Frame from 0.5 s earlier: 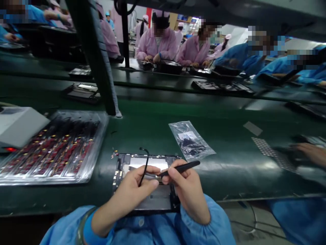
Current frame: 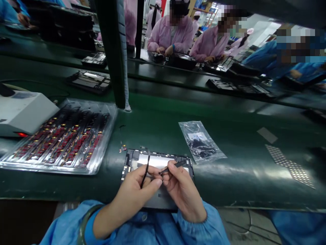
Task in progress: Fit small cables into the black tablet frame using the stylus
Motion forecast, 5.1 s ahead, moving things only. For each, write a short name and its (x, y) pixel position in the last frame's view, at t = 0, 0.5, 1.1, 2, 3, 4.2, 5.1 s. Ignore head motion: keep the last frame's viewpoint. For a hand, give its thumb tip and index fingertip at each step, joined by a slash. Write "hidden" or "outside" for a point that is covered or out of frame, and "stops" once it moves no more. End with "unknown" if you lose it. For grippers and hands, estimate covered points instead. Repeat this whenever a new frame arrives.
black tablet frame: (158, 174) (158, 174) (158, 174) (158, 174) (156, 180) stops
black stylus: (174, 167) (166, 167) (164, 168) (176, 149) (202, 157) hidden hidden
small black flex cable: (147, 168) (149, 166) (148, 163) (138, 160) (185, 146) hidden hidden
left hand: (163, 181)/(162, 178) (156, 175)/(159, 173) (155, 176)/(158, 173) (152, 167)/(147, 159) (147, 162)/(149, 158) (151, 161)/(162, 158) (150, 162)/(161, 158)
right hand: (169, 164)/(168, 166) (164, 164)/(161, 166) (162, 165)/(160, 167) (164, 147)/(168, 151) (183, 151)/(179, 150) (178, 168)/(168, 163) (177, 167)/(171, 162)

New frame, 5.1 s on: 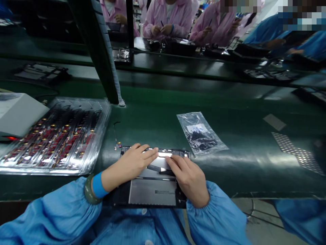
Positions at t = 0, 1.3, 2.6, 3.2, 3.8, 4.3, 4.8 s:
black tablet frame: (152, 177) (106, 146) hidden (148, 94) (78, 78) stops
black stylus: hidden (200, 179) hidden hidden (134, 136) (134, 135) (138, 135)
small black flex cable: (117, 135) (117, 135) (117, 135) (117, 135) (117, 135) (121, 134) (125, 134)
black foam pad: hidden (154, 202) hidden (151, 108) (128, 96) stops
left hand: (146, 159)/(157, 154) (150, 159)/(149, 173) (139, 144)/(138, 144) (129, 146)/(120, 136) (127, 147)/(123, 137) (122, 146)/(128, 138) (131, 142)/(135, 135)
right hand: (174, 163)/(167, 158) (187, 177)/(179, 168) unknown

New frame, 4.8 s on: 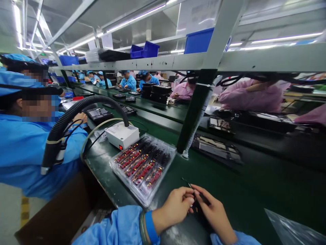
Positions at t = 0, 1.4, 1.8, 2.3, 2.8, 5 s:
black stylus: (202, 197) (201, 220) (205, 218) (199, 222) outside outside
small black flex cable: (190, 186) (193, 193) (197, 197) (194, 193) (196, 192) (191, 186)
left hand: (192, 200)/(197, 194) (194, 210)/(198, 205) (194, 209)/(197, 207) (191, 206)/(198, 210) (193, 208)/(198, 204) (193, 195)/(191, 192)
right hand: (195, 194)/(190, 187) (203, 215)/(193, 202) (200, 210)/(197, 202) (201, 209)/(196, 201) (184, 214)/(177, 214) outside

